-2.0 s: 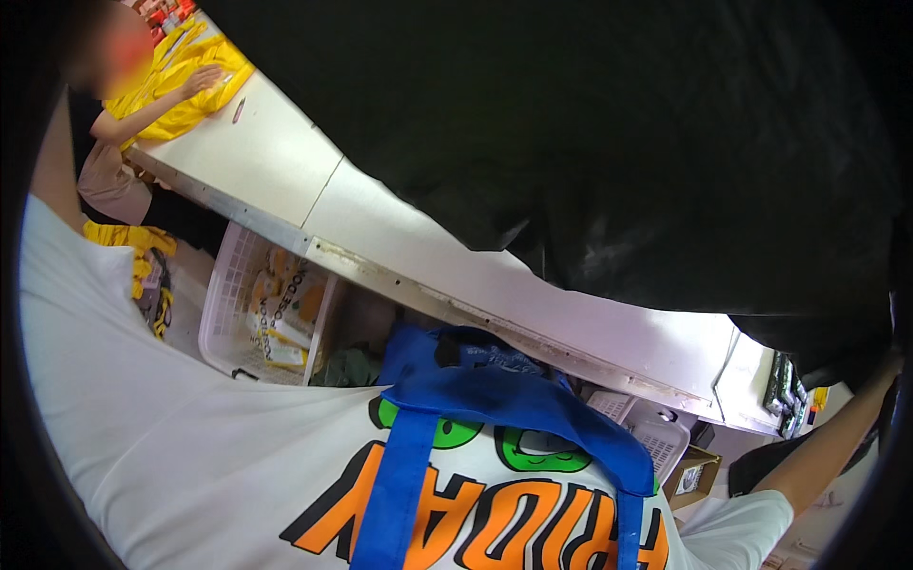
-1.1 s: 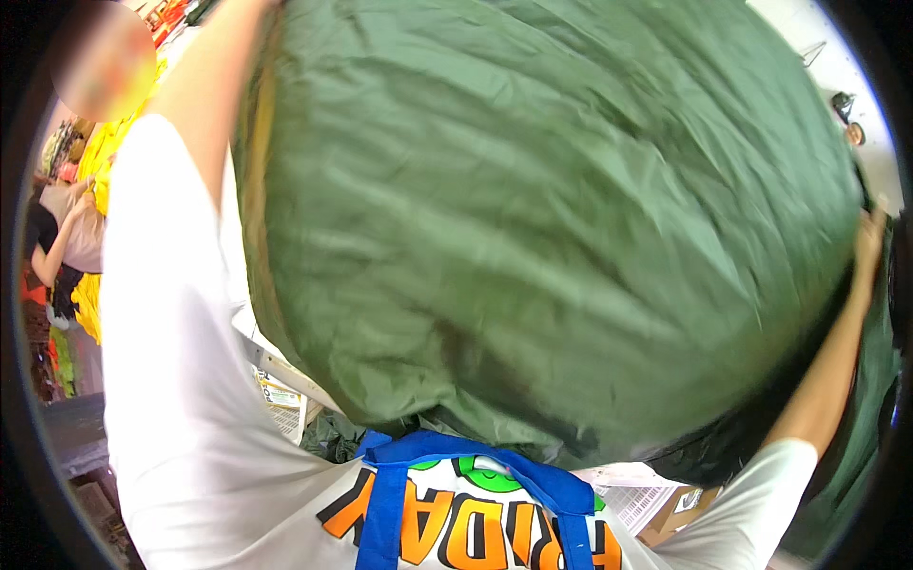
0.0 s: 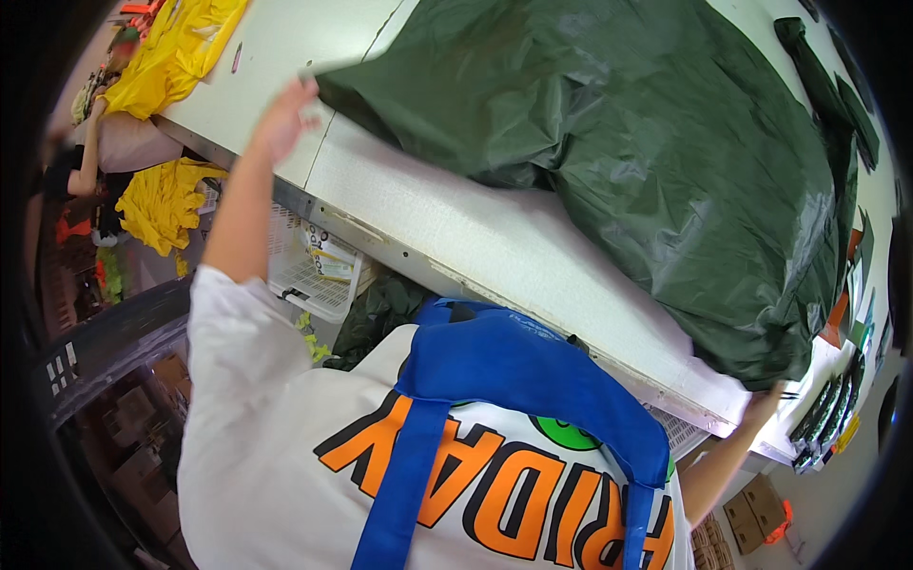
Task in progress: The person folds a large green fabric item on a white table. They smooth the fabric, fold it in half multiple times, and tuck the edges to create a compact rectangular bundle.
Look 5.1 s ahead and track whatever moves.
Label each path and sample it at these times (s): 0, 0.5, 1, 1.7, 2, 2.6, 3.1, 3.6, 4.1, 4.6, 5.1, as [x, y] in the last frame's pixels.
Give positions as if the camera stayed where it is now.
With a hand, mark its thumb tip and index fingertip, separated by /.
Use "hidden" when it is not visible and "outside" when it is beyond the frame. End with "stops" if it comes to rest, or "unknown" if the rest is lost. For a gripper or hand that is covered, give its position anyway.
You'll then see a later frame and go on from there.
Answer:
large dark green raincoat: [613, 142] [566, 154] [603, 180] [673, 274] [688, 294] [690, 280] [672, 281] [683, 291] [684, 286] [688, 278] [687, 285]
small thread snips: [786, 395] hidden hidden [769, 453] [749, 453] hidden hidden hidden hidden hidden hidden
left hand: [311, 81]/[317, 79] [220, 105]/[216, 106] [397, 165]/[395, 126] [647, 421]/[671, 392] [658, 407]/[671, 387] [714, 371]/[723, 365] [662, 403]/[672, 384] [657, 385]/[673, 373] [595, 386]/[608, 373] [496, 196]/[483, 139] [416, 176]/[412, 142]
right hand: [784, 380]/[781, 369] [782, 396]/[779, 398] [725, 426]/[731, 419] [759, 434]/[752, 433] [736, 446]/[736, 446] [709, 380]/[711, 373] [594, 495]/[591, 497] [711, 449]/[720, 432] [761, 382]/[767, 374] [783, 370]/[790, 372] [760, 380]/[765, 369]

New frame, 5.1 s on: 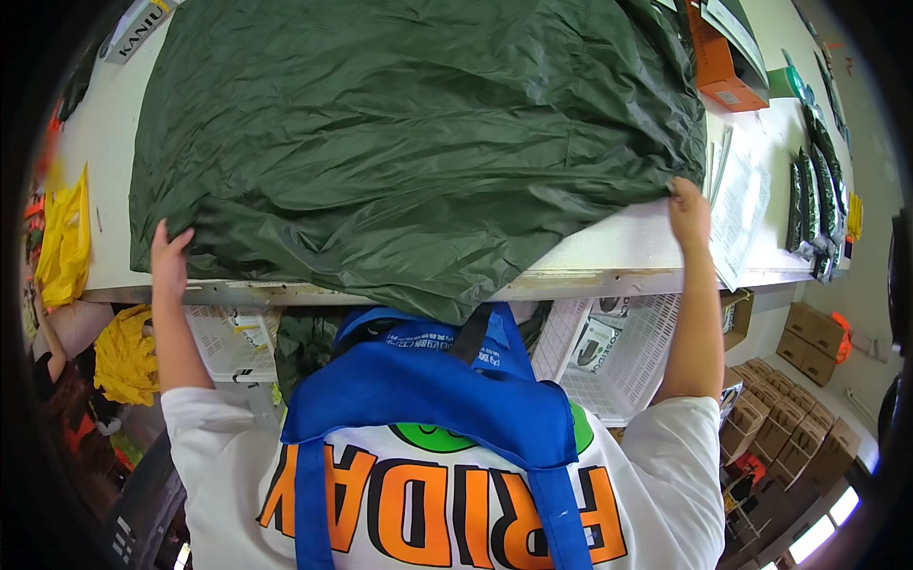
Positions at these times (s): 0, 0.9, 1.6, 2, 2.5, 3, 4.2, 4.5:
large dark green raincoat: [414, 150] [328, 182] [288, 200] [308, 184] [248, 209] [289, 131] [241, 134] [333, 109]
small thread snips: hidden [420, 271] [453, 219] [490, 328] [512, 189] [528, 64] hidden hidden
left hand: [184, 233]/[178, 212] [221, 238]/[211, 239] [198, 244]/[191, 231] [189, 274]/[187, 277] [141, 293]/[132, 291] [239, 147]/[232, 121] [139, 204]/[129, 193] [323, 188]/[330, 145]
right hand: [676, 197]/[673, 181] [452, 259]/[422, 235] [491, 212]/[481, 176] [527, 315]/[510, 287] [594, 304]/[587, 281] [547, 69]/[555, 63] [560, 115]/[564, 97] [564, 138]/[558, 102]

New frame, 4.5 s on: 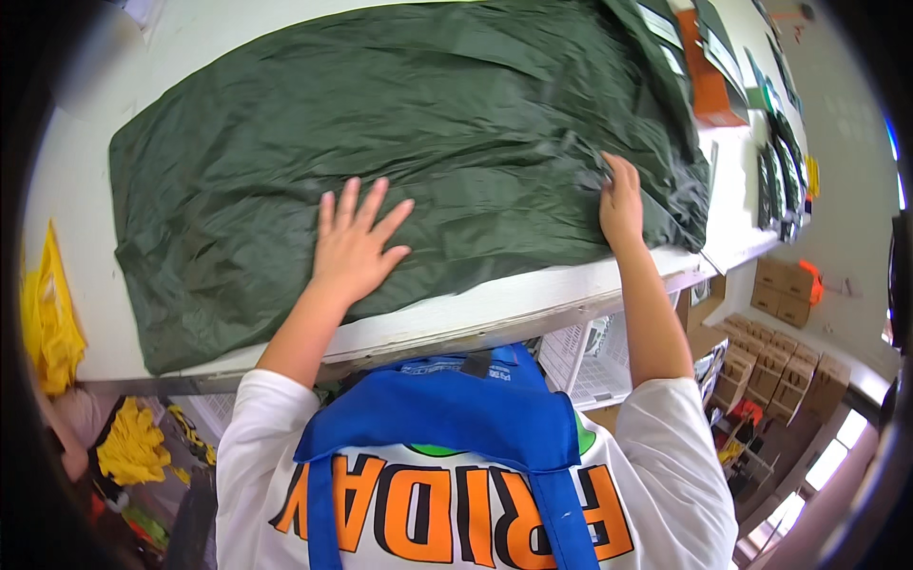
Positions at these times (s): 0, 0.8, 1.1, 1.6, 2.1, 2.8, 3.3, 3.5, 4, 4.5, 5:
large dark green raincoat: [414, 164] [538, 187] [533, 192] [533, 173] [466, 147] [487, 120] [452, 180] [449, 183] [495, 176] [389, 190] [362, 234]
small thread snips: hidden [699, 252] [695, 248] hidden hidden [715, 210] stops
left hand: [400, 248]/[407, 202] [383, 262]/[384, 217] [576, 197]/[590, 165] [577, 207]/[595, 181] [595, 130]/[607, 96] [586, 125]/[585, 84] [459, 218]/[457, 193] [515, 70]/[493, 45] [584, 49]/[571, 40] [273, 129]/[235, 137] [381, 158]/[328, 120]
right hand: [614, 186]/[612, 157] [692, 249]/[690, 246] [687, 248]/[690, 247] [712, 206]/[725, 197] outside [519, 80]/[500, 31] [661, 212]/[672, 155] [671, 211]/[675, 170] [672, 201]/[676, 187] [560, 131]/[561, 99] [489, 93]/[469, 79]

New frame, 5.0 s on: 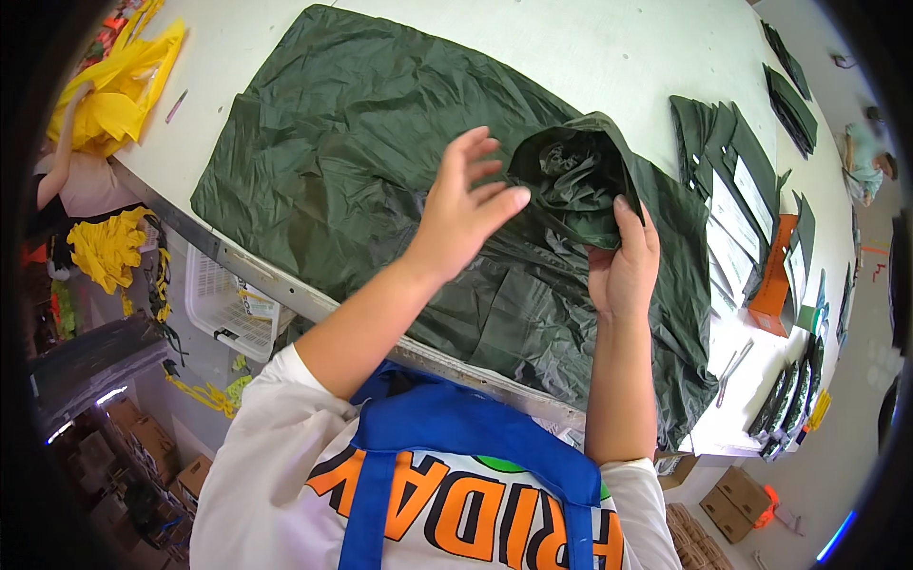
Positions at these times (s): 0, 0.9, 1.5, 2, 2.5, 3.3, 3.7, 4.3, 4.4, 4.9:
large dark green raincoat: [464, 242] [484, 229] [460, 207] [455, 198] [462, 217] [478, 302] [514, 321] [482, 293] [476, 292] [476, 306]
left hand: [522, 199]/[500, 144] [472, 144]/[480, 111] [419, 78]/[410, 75] [437, 61]/[440, 43] [421, 74]/[432, 65] [371, 286]/[376, 241] [371, 285]/[376, 241] [388, 287]/[393, 245] [389, 289]/[394, 247] [562, 258]/[561, 223]
right hand: [618, 203]/[610, 184] [640, 217]/[660, 189] [650, 211]/[662, 187] [651, 212]/[659, 187] [696, 232]/[703, 225] [670, 373]/[687, 352] [714, 366]/[715, 356] [584, 285]/[592, 261] [570, 271]/[584, 252] [557, 286]/[571, 245]

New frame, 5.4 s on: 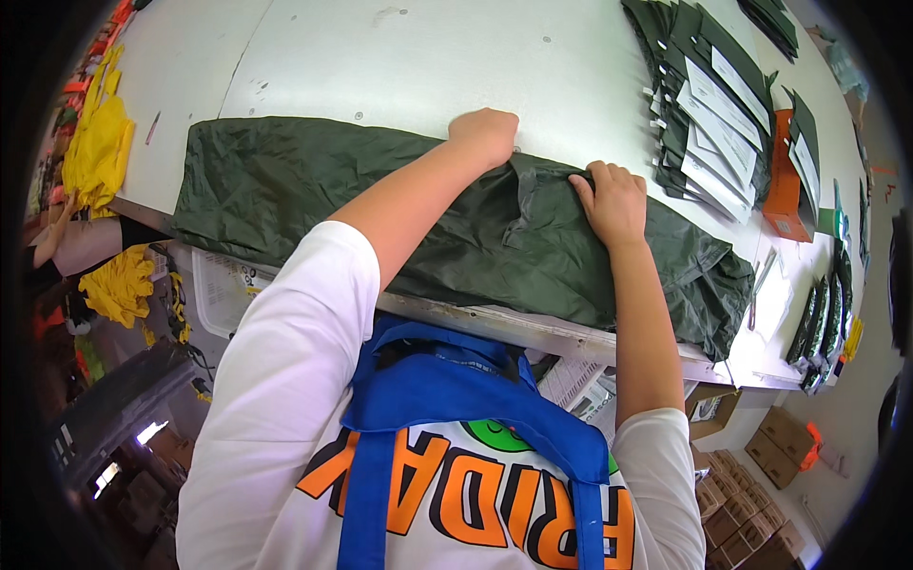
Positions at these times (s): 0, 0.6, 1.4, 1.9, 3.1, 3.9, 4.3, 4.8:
large dark green raincoat: [464, 228] [441, 226] [353, 202] [357, 214] [614, 262] [587, 247] [605, 249] [581, 259]
left hand: [509, 142]/[507, 138] [503, 192]/[503, 176] [227, 220]/[226, 226] [159, 201]/[167, 179] [456, 306]/[481, 257] [368, 275]/[379, 233] [401, 280]/[421, 241] [386, 277]/[409, 247]
right hand: [575, 178]/[594, 176] [558, 167]/[578, 149] [453, 271]/[492, 216] [450, 307]/[486, 240] [439, 350]/[439, 320] [669, 289]/[687, 285] [729, 291]/[720, 290] [692, 334]/[689, 335]

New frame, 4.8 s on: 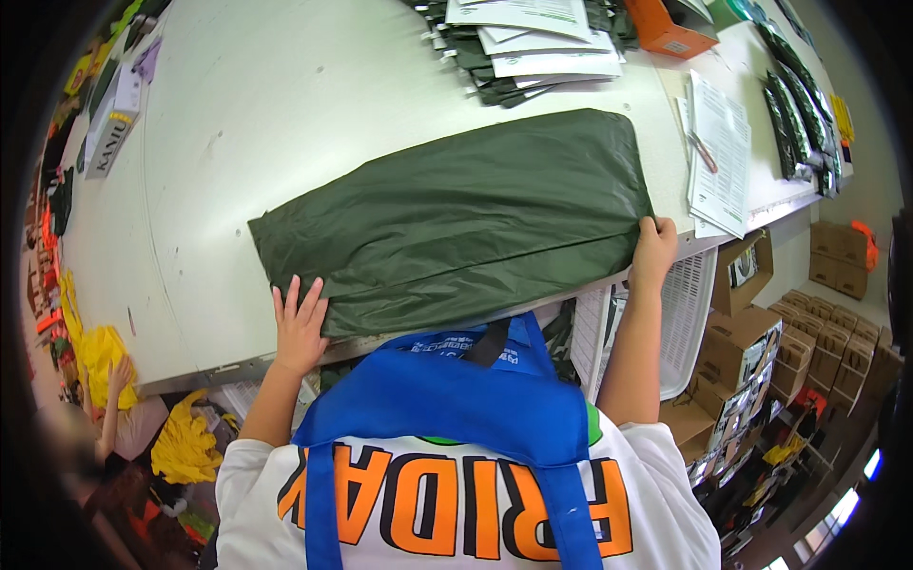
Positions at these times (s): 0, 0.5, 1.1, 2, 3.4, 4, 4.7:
large dark green raincoat: [464, 225] [451, 229] [445, 230] [464, 224] [543, 226] [567, 232] [540, 232]
left hand: [328, 336]/[325, 304] [356, 295]/[344, 253] [356, 297]/[348, 254] [299, 331]/[296, 301] [602, 151]/[600, 141] [606, 148]/[630, 146] [599, 156]/[610, 158]
right hand: [642, 220]/[642, 222] [635, 179]/[649, 181] [636, 169]/[627, 177] [648, 189]/[657, 192] [621, 282]/[625, 269] [622, 294]/[681, 295] [620, 295]/[618, 287]

